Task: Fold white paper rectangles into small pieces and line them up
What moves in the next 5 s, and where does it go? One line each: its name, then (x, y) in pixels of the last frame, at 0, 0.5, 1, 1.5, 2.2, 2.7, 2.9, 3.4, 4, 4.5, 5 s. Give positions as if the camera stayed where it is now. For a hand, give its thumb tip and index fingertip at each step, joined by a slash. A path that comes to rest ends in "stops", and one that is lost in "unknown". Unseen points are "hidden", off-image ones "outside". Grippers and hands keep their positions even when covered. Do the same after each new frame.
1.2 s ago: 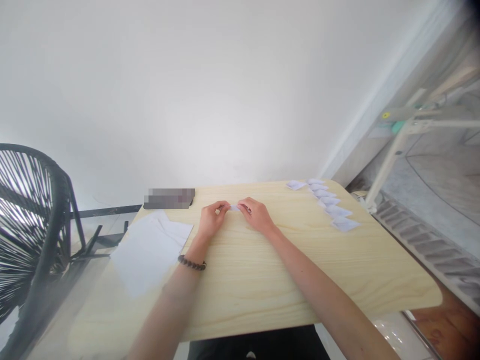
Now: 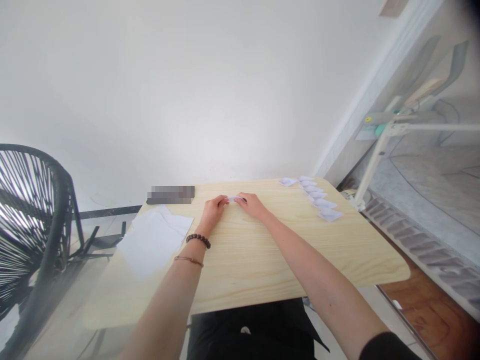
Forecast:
left hand: (227, 200)/(230, 202) (226, 198)/(228, 198) (226, 200)/(228, 198) (226, 202)/(228, 202) (229, 204)/(231, 202) (230, 210)/(227, 200) stops
right hand: (236, 199)/(238, 205) (237, 199)/(241, 206) (241, 198)/(239, 202) (241, 199)/(236, 199) (240, 203)/(236, 204) (239, 208)/(239, 195) (239, 210)/(238, 206) (240, 207)/(240, 207) stops

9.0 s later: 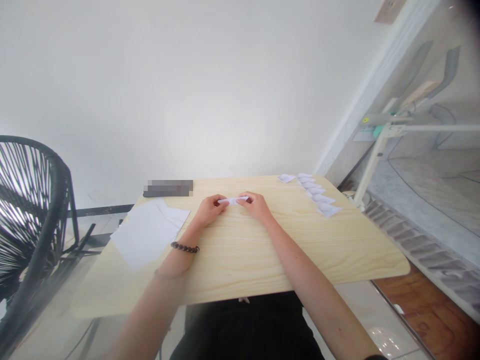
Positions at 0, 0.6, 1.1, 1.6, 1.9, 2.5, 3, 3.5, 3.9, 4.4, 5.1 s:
right hand: (239, 201)/(238, 199) (237, 202)/(236, 201) (242, 196)/(239, 197) (236, 204)/(235, 202) (238, 201)/(236, 203) (244, 193)/(239, 197) (238, 201)/(238, 200) (239, 202)/(238, 201) (239, 201)/(239, 199) (240, 199)/(240, 198) (242, 197)/(239, 195)

